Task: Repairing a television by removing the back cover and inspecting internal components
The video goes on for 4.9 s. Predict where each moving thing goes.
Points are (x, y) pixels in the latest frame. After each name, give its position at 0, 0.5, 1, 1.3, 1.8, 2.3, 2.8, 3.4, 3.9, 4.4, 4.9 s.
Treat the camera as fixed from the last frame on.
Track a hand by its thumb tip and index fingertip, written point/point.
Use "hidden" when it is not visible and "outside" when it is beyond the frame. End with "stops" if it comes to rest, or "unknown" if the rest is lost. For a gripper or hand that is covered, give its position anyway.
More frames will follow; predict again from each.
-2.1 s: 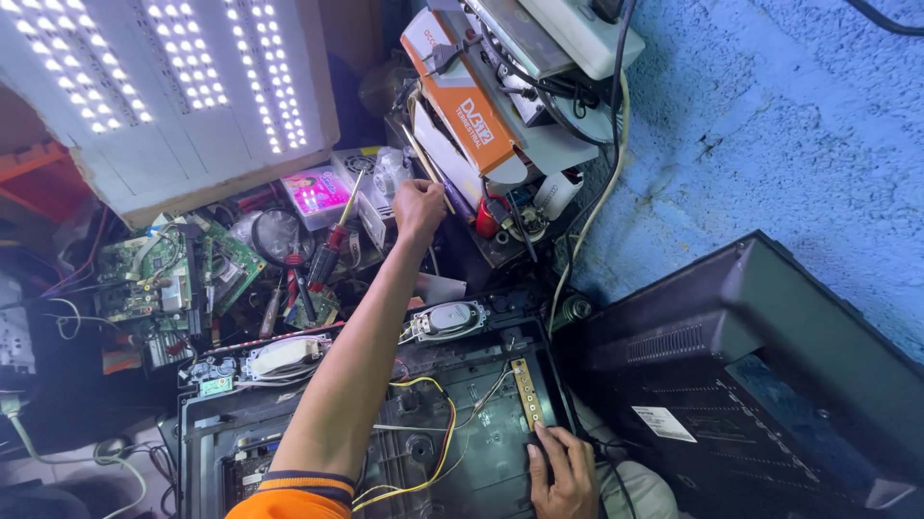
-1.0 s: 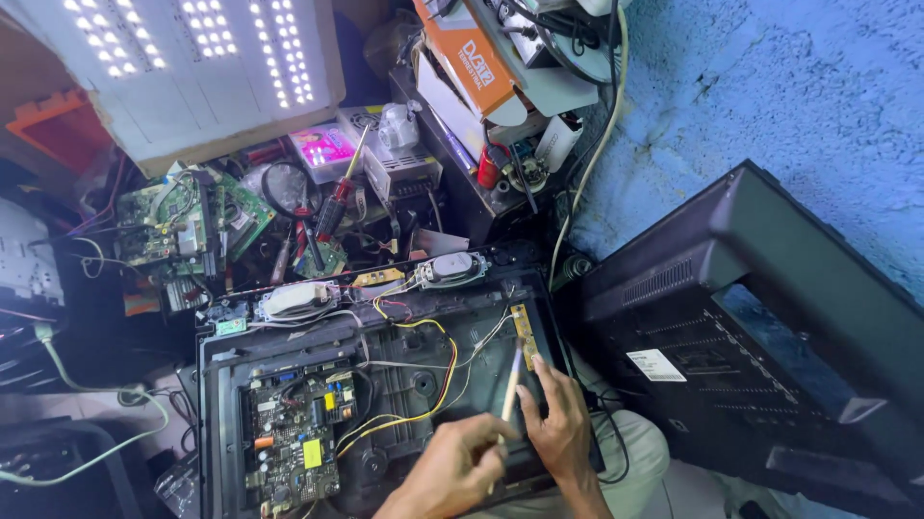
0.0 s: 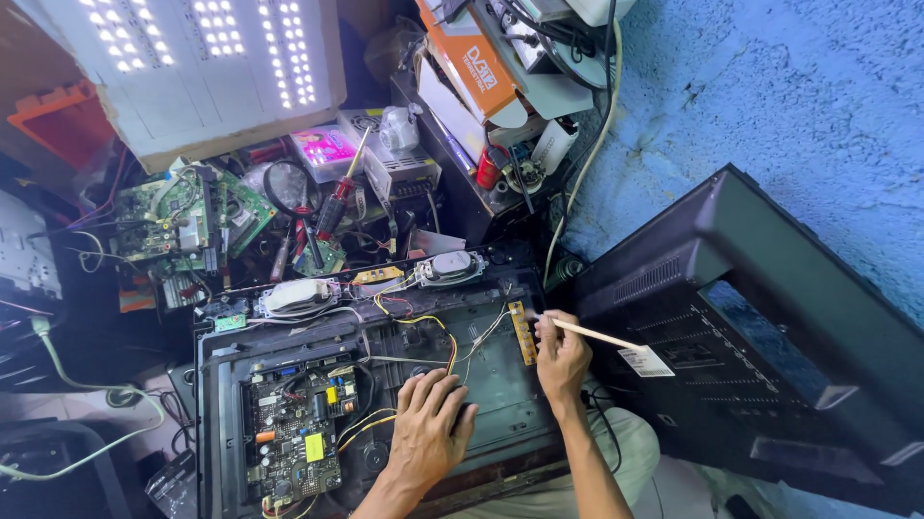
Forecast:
wooden-handled paintbrush: (583, 330) (594, 329) (608, 369) (565, 412) (530, 420) (533, 408) (552, 435) (555, 434) (513, 403) (516, 402) (538, 383)
right hand: (544, 322)/(544, 315) (552, 328)/(555, 328) (567, 360)/(574, 359) (539, 393)/(538, 387) (515, 399)/(515, 388) (518, 387)/(515, 382) (538, 410)/(530, 405) (539, 411)/(532, 401) (491, 398)/(497, 379) (505, 399)/(502, 376) (513, 387)/(513, 383)

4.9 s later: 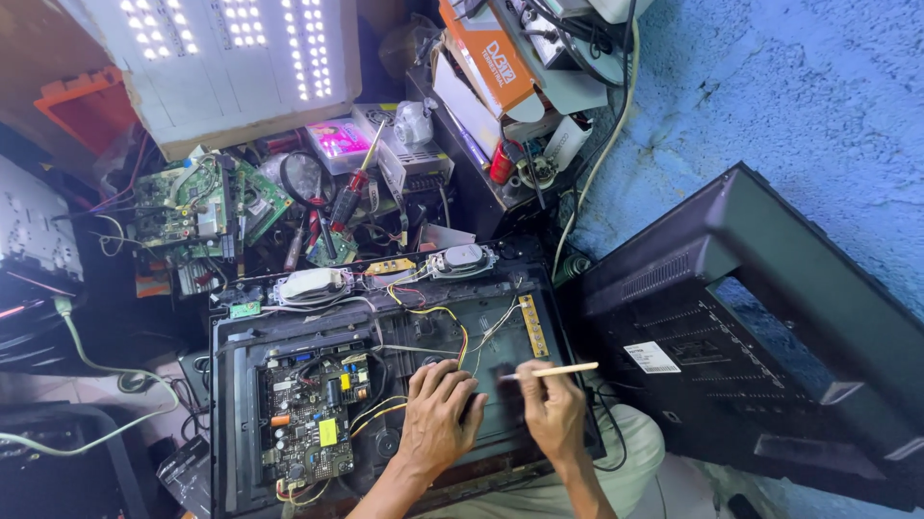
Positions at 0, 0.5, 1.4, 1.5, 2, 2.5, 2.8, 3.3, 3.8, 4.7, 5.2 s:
wooden-handled paintbrush: (546, 372) (576, 378) (537, 353) (544, 347) (531, 338) (588, 308) (589, 305) (583, 304) (556, 317) (550, 316) (527, 311)
right hand: (521, 375)/(521, 372) (557, 373)/(561, 374) (526, 349)/(523, 331) (532, 341)/(529, 326) (521, 336)/(522, 325) (575, 302)/(583, 308) (577, 299)/(581, 305) (573, 301)/(574, 299) (548, 312)/(549, 310) (546, 309)/(544, 309) (517, 310)/(519, 310)

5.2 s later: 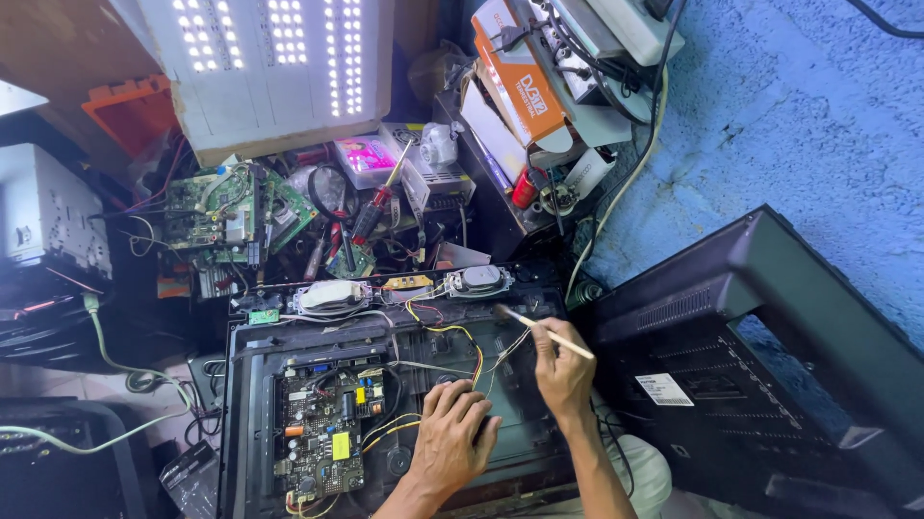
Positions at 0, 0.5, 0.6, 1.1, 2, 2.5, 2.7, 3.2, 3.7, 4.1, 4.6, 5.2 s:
wooden-handled paintbrush: (544, 332) (546, 336) (561, 335) (523, 352) (504, 357) (515, 352) (542, 339) (544, 319) (551, 322) (538, 340) (534, 361) (535, 367)
right hand: (535, 330)/(536, 330) (537, 332)/(541, 331) (551, 331)/(555, 331) (514, 348)/(517, 345) (494, 358)/(496, 352) (509, 354)/(509, 347) (538, 334)/(535, 334) (541, 309)/(538, 321) (539, 317)/(542, 320) (523, 339)/(526, 333) (525, 365)/(519, 351) (525, 368)/(521, 352)

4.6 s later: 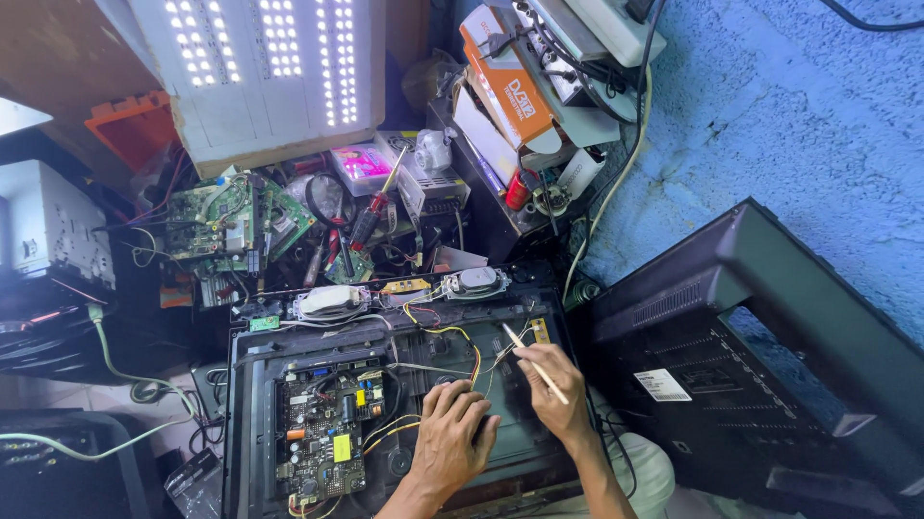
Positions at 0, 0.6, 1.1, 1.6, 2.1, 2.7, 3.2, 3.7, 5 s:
wooden-handled paintbrush: (531, 360) (533, 366) (538, 374) (547, 378) (559, 390) (560, 403) (550, 407) (528, 402) (598, 356)
right hand: (523, 364)/(517, 350) (523, 368)/(518, 352) (533, 377)/(524, 366) (545, 372)/(532, 369) (556, 385)/(548, 379) (548, 397)/(547, 388) (536, 402)/(536, 391) (513, 408)/(518, 404) (591, 354)/(587, 347)

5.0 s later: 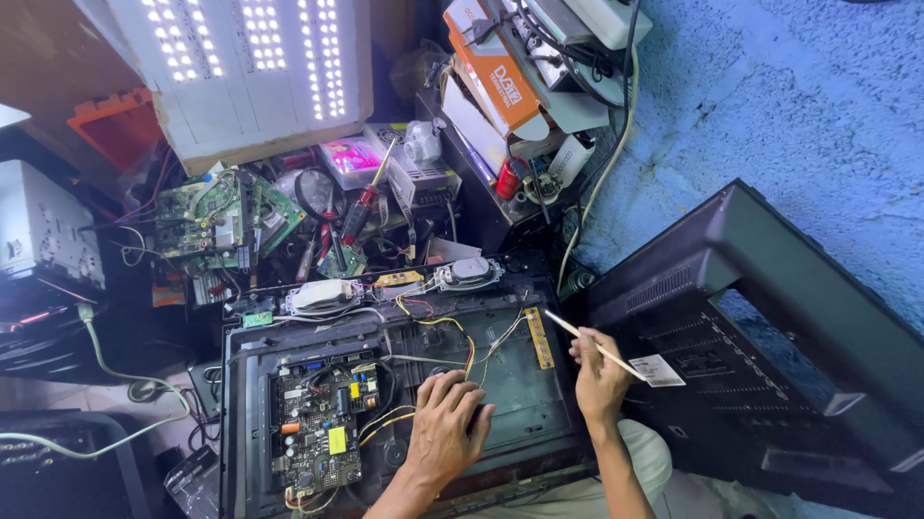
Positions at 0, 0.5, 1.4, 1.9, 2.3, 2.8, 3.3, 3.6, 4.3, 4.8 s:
wooden-handled paintbrush: (591, 342) (607, 388) (566, 385) (535, 366) (525, 356) (499, 359) (512, 390) (435, 400) (417, 369) (430, 371)
left hand: (491, 405)/(484, 397) (491, 405)/(484, 396) (491, 404)/(483, 391) (490, 406)/(480, 388) (490, 406)/(480, 392) (490, 406)/(478, 403) (483, 404)/(474, 366) (452, 391)/(447, 377) (436, 366)/(434, 354) (446, 366)/(443, 360)
right hand: (583, 340)/(580, 333) (593, 375)/(590, 372) (562, 375)/(555, 379) (522, 360)/(524, 362) (518, 352)/(522, 355) (505, 358)/(503, 361) (500, 396)/(504, 391) (470, 403)/(470, 380) (459, 396)/(461, 369) (458, 394)/(461, 371)

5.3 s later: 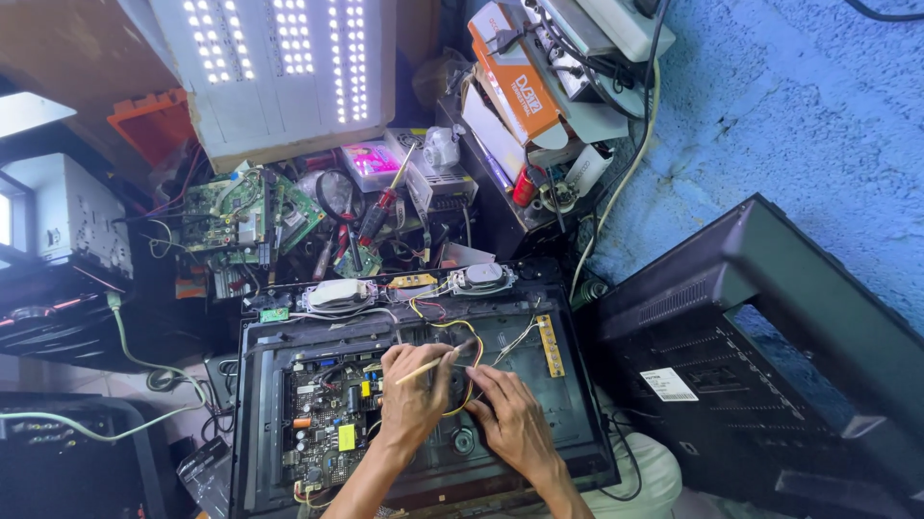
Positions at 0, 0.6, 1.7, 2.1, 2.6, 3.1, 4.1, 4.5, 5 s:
wooden-handled paintbrush: (433, 363) (437, 362) (425, 312) (408, 330) (390, 325) (389, 322) (365, 326) (331, 329) (337, 341)
left hand: (455, 357)/(454, 354) (453, 354)/(448, 346) (440, 318)/(437, 316) (422, 328)/(419, 328) (406, 320)/(398, 324) (394, 321)/(389, 320) (378, 321)/(369, 328) (348, 324)/(342, 325) (344, 333)/(343, 327)

